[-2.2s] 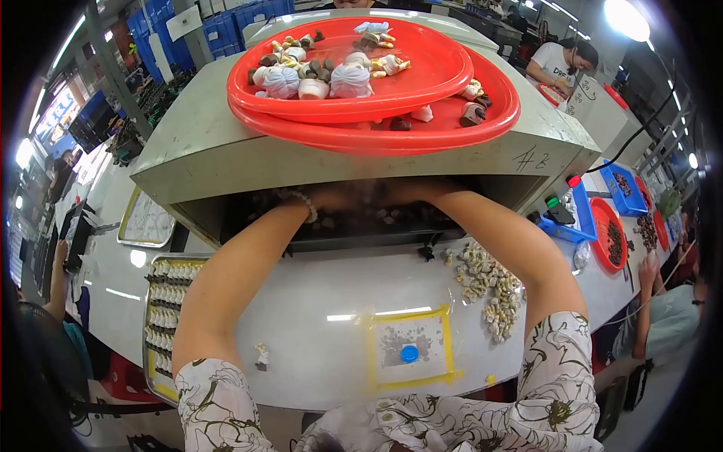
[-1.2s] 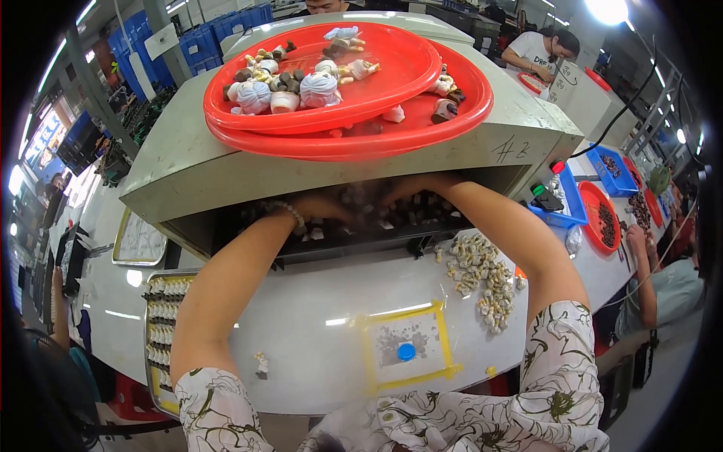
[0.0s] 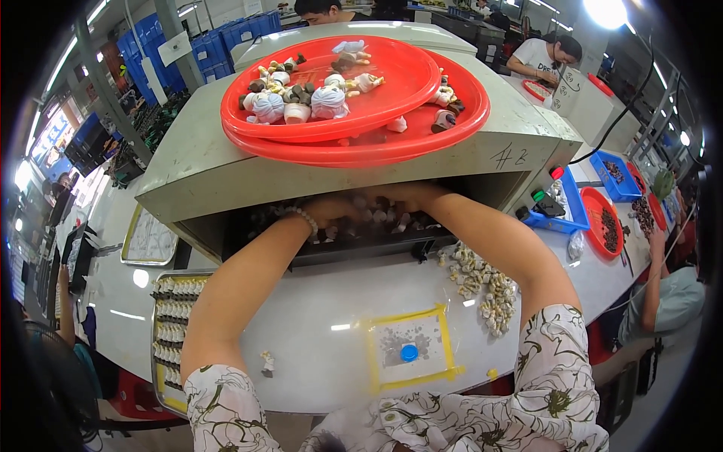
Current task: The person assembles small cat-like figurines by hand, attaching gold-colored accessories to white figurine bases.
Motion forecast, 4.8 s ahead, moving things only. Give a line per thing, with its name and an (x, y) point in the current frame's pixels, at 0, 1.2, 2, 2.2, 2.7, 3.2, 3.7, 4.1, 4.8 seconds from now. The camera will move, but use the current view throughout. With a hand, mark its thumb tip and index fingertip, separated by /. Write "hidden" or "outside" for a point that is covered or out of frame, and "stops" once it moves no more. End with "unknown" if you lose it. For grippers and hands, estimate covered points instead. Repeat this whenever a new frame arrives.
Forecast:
handful of white and brown figurine bases: (364, 186) (343, 277) (315, 314) stops
white figurine base with brown legs: hidden hidden (333, 359) (333, 359) (326, 368) (346, 381) (386, 379) (401, 382) (392, 372)
white and gold cat head piece: hidden hidden hidden hidden (499, 319) (504, 331) (452, 347) (442, 347) (438, 339)
left hand: (360, 224)/(366, 200) (345, 297)/(332, 254) (309, 346)/(295, 308) (331, 368)/(321, 345) (339, 375)/(328, 362) (358, 390)/(351, 372) (392, 390)/(393, 368) (396, 392)/(399, 373) (383, 378)/(389, 362)
right hand: (367, 204)/(369, 201) (331, 283)/(334, 257) (330, 301)/(318, 281) (375, 303)/(359, 281) (500, 325)/(505, 314) (492, 328)/(495, 320) (454, 350)/(452, 338) (446, 351)/(443, 342) (443, 346)/(438, 335)

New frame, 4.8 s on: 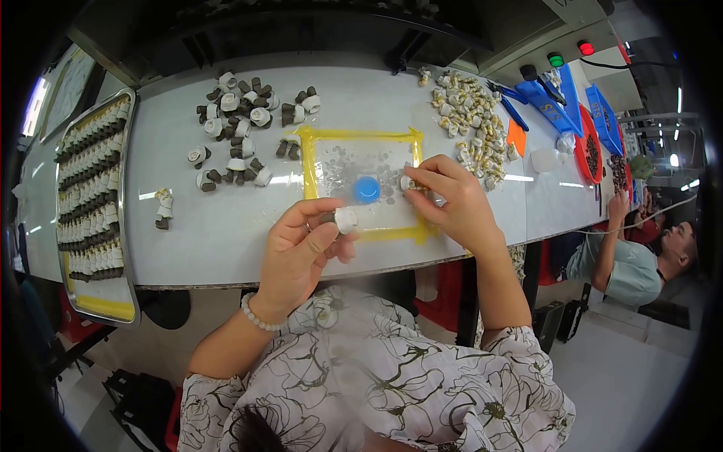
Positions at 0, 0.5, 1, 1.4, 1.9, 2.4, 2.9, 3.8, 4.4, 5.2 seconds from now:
white figurine base with brown legs: (341, 220) (343, 220) (347, 222) (349, 223) (352, 229) (304, 241) (183, 231) (172, 228) (162, 225) (162, 225)
white and gold cat head piece: (409, 183) (373, 189) (373, 189) (380, 206) (368, 224) (318, 231) (183, 212) (174, 209) (167, 206) (167, 206)
white figurine base with brown legs: (208, 180) (208, 180) (208, 180) (208, 180) (208, 180) (208, 180) (208, 180) (215, 180) (296, 225) (340, 225)
white and gold cat head piece: hidden hidden hidden hidden hidden hidden (451, 173) (427, 188) (370, 188) (357, 219)
left hand: (327, 228)/(337, 204) (331, 231)/(334, 206) (333, 234)/(335, 209) (336, 235)/(339, 212) (341, 235)/(345, 219) (295, 255)/(287, 237) (192, 242)/(176, 232) (224, 189)/(209, 168) (290, 235)/(289, 209) (326, 235)/(329, 211)
right hand: (414, 195)/(410, 177) (381, 196)/(373, 179) (383, 195)/(375, 175) (386, 220)/(374, 189) (374, 236)/(363, 209) (436, 199)/(433, 183) (459, 182)/(457, 161) (429, 196)/(428, 179) (382, 194)/(371, 179) (368, 230)/(356, 203)

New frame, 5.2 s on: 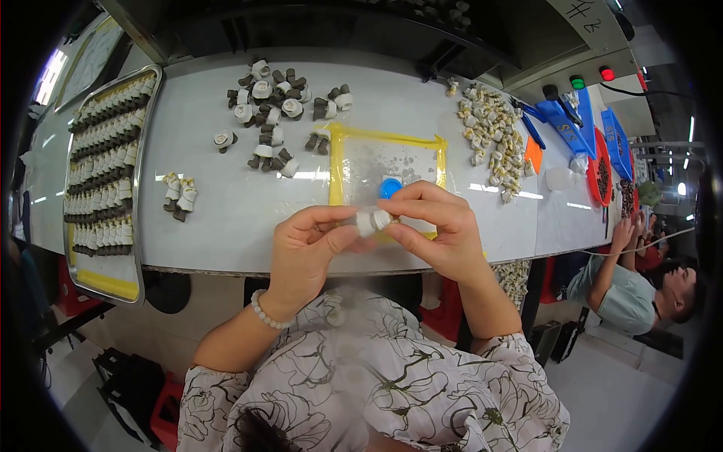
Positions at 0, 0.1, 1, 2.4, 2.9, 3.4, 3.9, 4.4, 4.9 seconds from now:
white figurine base with brown legs: (364, 224) (364, 226) (243, 223) (198, 208) stops
white and gold cat head piece: (383, 219) (381, 221) (250, 206) (204, 189) stops
white figurine base with brown legs: (262, 156) (262, 156) (262, 156) (333, 216) (358, 220) (362, 219) (366, 220) (366, 229) (254, 222)
white and gold cat head piece: hidden hidden (515, 196) (434, 204) (410, 196) (397, 191) (399, 208) (378, 226) (257, 206)
left hand: (348, 232)/(353, 209) (349, 233)/(353, 211) (244, 236)/(241, 226) (313, 205)/(332, 202) (346, 228)/(352, 205) (350, 230)/(354, 207) (352, 230)/(356, 207) (352, 235)/(358, 216) (254, 236)/(252, 223)
right hand: (391, 231)/(383, 203) (387, 233)/(377, 205) (507, 196)/(517, 193) (435, 214)/(434, 195) (413, 209)/(410, 187) (402, 202)/(396, 180) (401, 221)/(395, 192) (382, 241)/(374, 211) (491, 190)/(493, 177)

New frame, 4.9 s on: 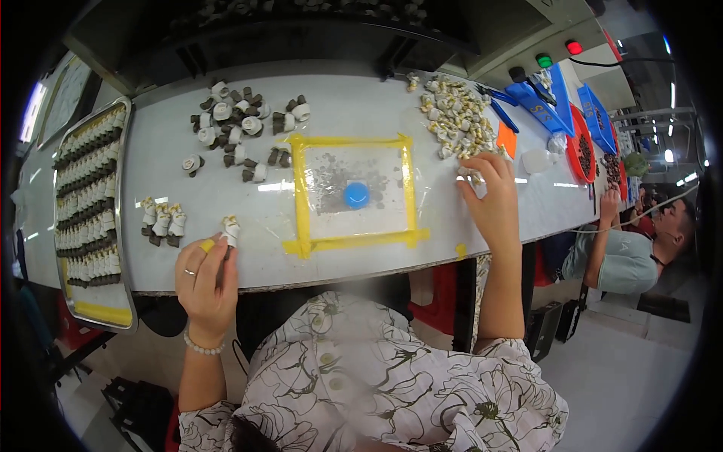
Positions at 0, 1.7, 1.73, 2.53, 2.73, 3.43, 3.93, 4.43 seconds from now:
white figurine base with brown legs: (229, 240) (196, 234) stops
white and gold cat head piece: (232, 224) (198, 214) stops
white figurine base with brown legs: (255, 172) (318, 232) (318, 232) (327, 236) (328, 238) (339, 236) (331, 227) (320, 226)
white and gold cat head piece: (468, 174) (367, 195) (365, 195) (354, 229) (348, 234) (355, 233) (350, 229) (339, 224)
left hand: (233, 252)/(227, 241) (325, 251)/(322, 214) (325, 248)/(321, 211) (331, 253)/(322, 223) (333, 256)/(324, 228) (337, 252)/(336, 223) (313, 229)/(325, 221) (297, 219)/(318, 222)
right hand: (465, 182)/(465, 169) (383, 200)/(370, 185) (382, 200)/(368, 185) (365, 237)/(348, 210) (358, 245)/(343, 220) (361, 242)/(351, 224) (353, 240)/(339, 214) (344, 236)/(331, 206)

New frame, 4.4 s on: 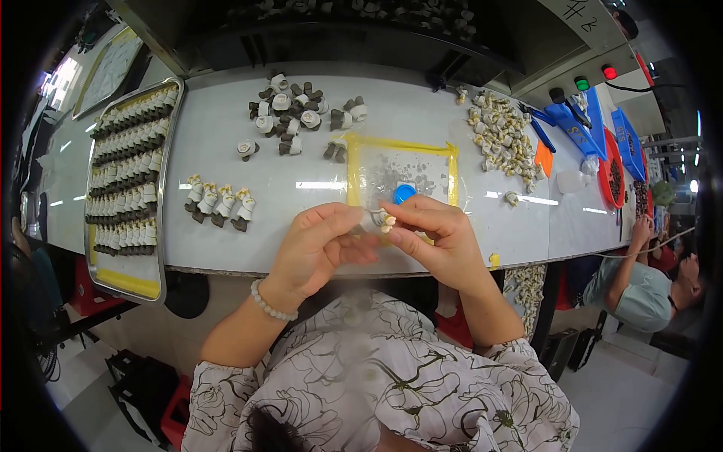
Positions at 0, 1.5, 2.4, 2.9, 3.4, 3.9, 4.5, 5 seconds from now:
assembled white and gold figurine: (194, 193) (194, 193) (194, 193) (194, 193) (194, 193) (194, 193) (215, 180) (218, 180)
white figurine base with brown legs: (204, 208) (204, 208) (204, 208) (204, 208) (204, 208) (204, 208) (223, 203) (227, 197)
white and gold cat head piece: (210, 191) (210, 191) (210, 191) (210, 191) (210, 191) (210, 191) (233, 190) (237, 189)
white figurine base with brown legs: (223, 211) (223, 211) (223, 211) (223, 211) (223, 211) (223, 211) (232, 210) (239, 209)
white and gold cat head piece: (227, 194) (227, 194) (227, 194) (227, 194) (227, 194) (227, 194) (240, 196) (245, 197)
white and gold cat head piece: (246, 198) (246, 198) (246, 198) (246, 198) (246, 198) (246, 198) (258, 206) hidden
white figurine base with brown legs: (371, 220) (383, 236) (383, 235) (382, 231) (380, 230) (297, 238) hidden hidden
white and gold cat head piece: (386, 221) (399, 239) (399, 239) (397, 233) (394, 236) hidden hidden hidden
left hand: (347, 212)/(367, 217) (368, 226)/(376, 228) (369, 226)/(376, 230) (364, 220)/(374, 225) (371, 237)/(373, 222) (217, 213)/(189, 194) (237, 212)/(224, 192) (226, 212)/(225, 193)
right hand: (390, 233)/(380, 203) (392, 256)/(386, 218) (404, 246)/(389, 214) (400, 247)/(388, 212) (397, 247)/(388, 219) (313, 240)/(293, 223) (290, 224)/(271, 218) (287, 232)/(270, 225)

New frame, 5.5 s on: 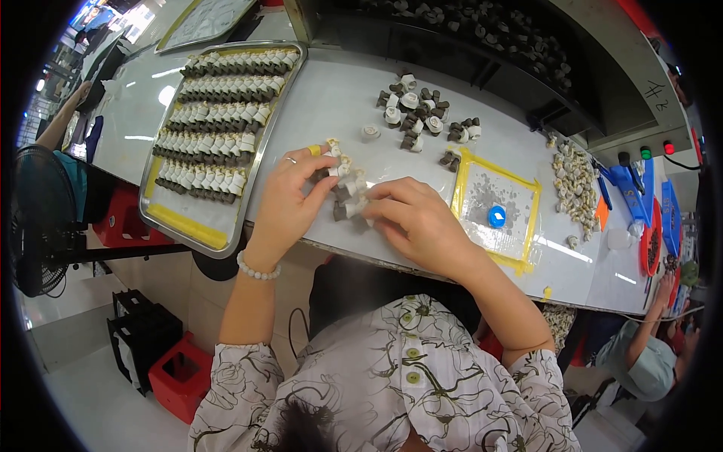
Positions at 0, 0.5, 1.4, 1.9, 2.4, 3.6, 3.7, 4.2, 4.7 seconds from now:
assembled white and gold figurine: (330, 151) (330, 152) (333, 154) (329, 154) (329, 150) (322, 151) (319, 152) (255, 158) hidden
white figurine base with brown legs: hidden hidden (355, 220) (351, 224) (339, 231) (341, 213) (345, 212) (295, 210) (225, 222)
white and gold cat head piece: hidden hidden hidden hidden hidden hidden (356, 209) (309, 193) (232, 210)
left hand: (332, 180)/(333, 164) (342, 193)/(334, 169) (348, 196)/(343, 176) (334, 197)/(332, 180) (328, 193)/(330, 175) (340, 221)/(330, 177) (344, 219)/(334, 176) (296, 219)/(266, 181) (232, 228)/(201, 212)
right hand: (384, 223)/(372, 212) (382, 221)/(375, 210) (376, 226)/(368, 208) (376, 223)/(370, 211) (361, 239)/(352, 224) (358, 220)/(362, 202) (363, 224)/(364, 202) (400, 229)/(399, 205) (401, 230)/(399, 206)

